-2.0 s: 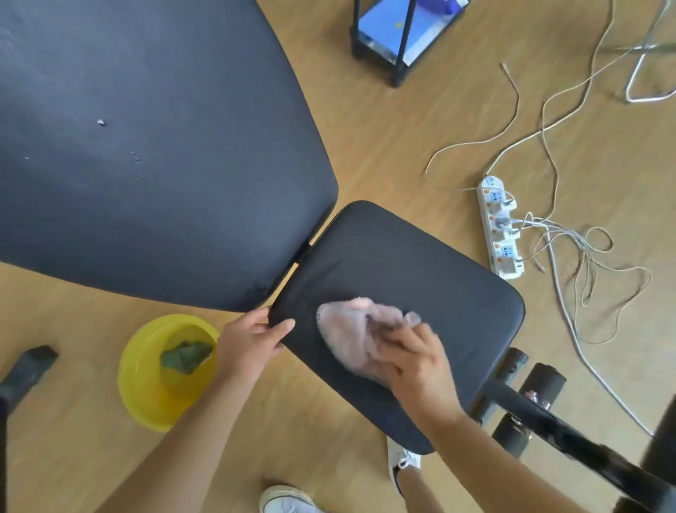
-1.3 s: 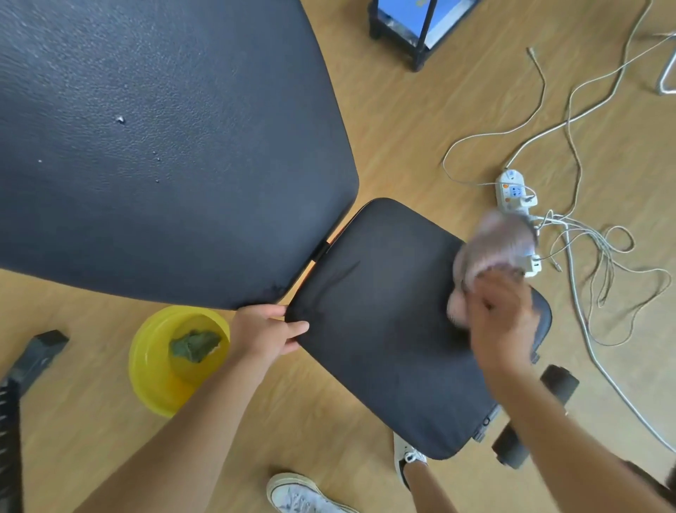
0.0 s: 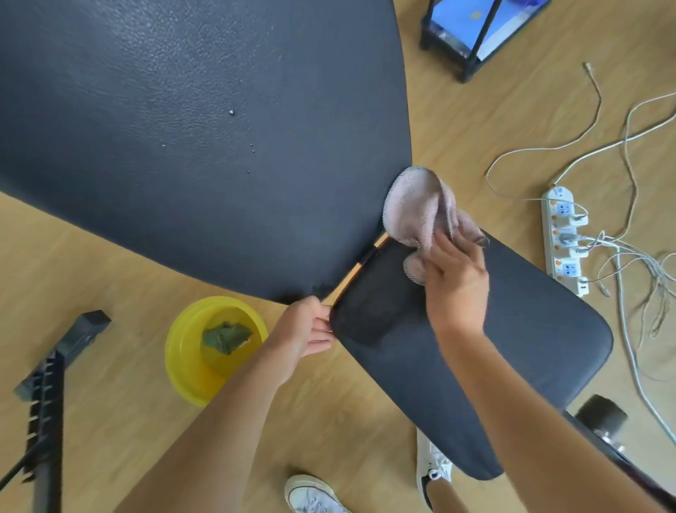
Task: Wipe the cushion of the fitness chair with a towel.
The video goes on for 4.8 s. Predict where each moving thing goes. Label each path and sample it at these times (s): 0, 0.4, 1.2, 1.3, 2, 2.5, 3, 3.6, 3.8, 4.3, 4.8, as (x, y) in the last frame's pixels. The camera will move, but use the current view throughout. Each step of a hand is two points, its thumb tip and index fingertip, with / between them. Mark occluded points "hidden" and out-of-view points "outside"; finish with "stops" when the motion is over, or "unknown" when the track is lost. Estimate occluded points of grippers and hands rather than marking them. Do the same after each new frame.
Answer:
pink towel: (425, 217) (457, 252) (426, 354) (526, 290) (469, 430) (487, 236) (464, 227) (526, 440) (565, 404) (363, 366) (381, 388)
left hand: (314, 313)/(334, 315) (323, 308)/(335, 310) (339, 311)/(330, 334) (350, 317)/(320, 339) (351, 322)/(330, 325) (352, 326)/(313, 319) (348, 323)/(316, 322) (353, 318)/(320, 332) (355, 317)/(319, 335) (345, 316)/(325, 336) (328, 323)/(328, 307)
right hand: (434, 262)/(423, 246) (477, 259)/(464, 253) (471, 360)/(452, 350) (534, 308)/(532, 298) (507, 450)/(486, 437) (475, 244)/(532, 240) (459, 237)/(497, 241) (518, 423)/(523, 451) (557, 387)/(558, 432) (378, 350)/(369, 358) (390, 367)/(388, 370)

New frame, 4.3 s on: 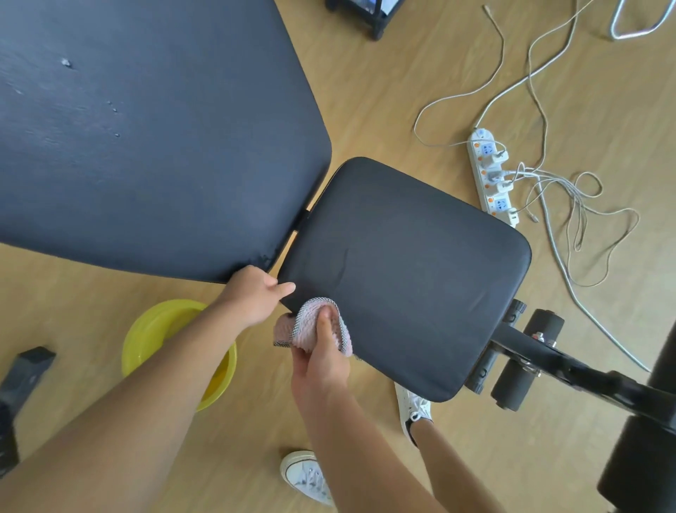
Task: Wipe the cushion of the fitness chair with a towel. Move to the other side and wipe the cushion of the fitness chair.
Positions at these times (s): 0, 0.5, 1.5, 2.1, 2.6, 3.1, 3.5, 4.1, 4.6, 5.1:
pink towel: (315, 326) (338, 342) outside outside outside outside outside outside outside outside
left hand: (292, 284)/(274, 307) (275, 294)/(275, 279) outside outside outside outside outside outside outside outside
right hand: (326, 307)/(322, 319) (341, 321)/(342, 325) outside outside outside outside outside outside outside outside

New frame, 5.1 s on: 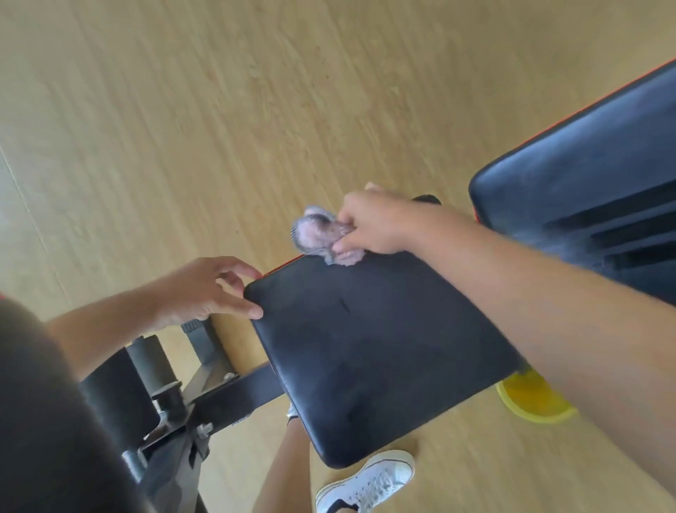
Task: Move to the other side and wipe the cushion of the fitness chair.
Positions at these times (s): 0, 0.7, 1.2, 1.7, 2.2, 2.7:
pink towel: (325, 235) (448, 207) (494, 290) (382, 440) (380, 452) (290, 388)
left hand: (261, 313)/(262, 280) (265, 315)/(279, 281) (254, 309)/(270, 282) stops
right hand: (336, 248)/(364, 241) (448, 221)/(487, 221) (481, 304)/(525, 331) (369, 434)/(371, 490) (354, 438)/(336, 476) (281, 362)/(256, 372)

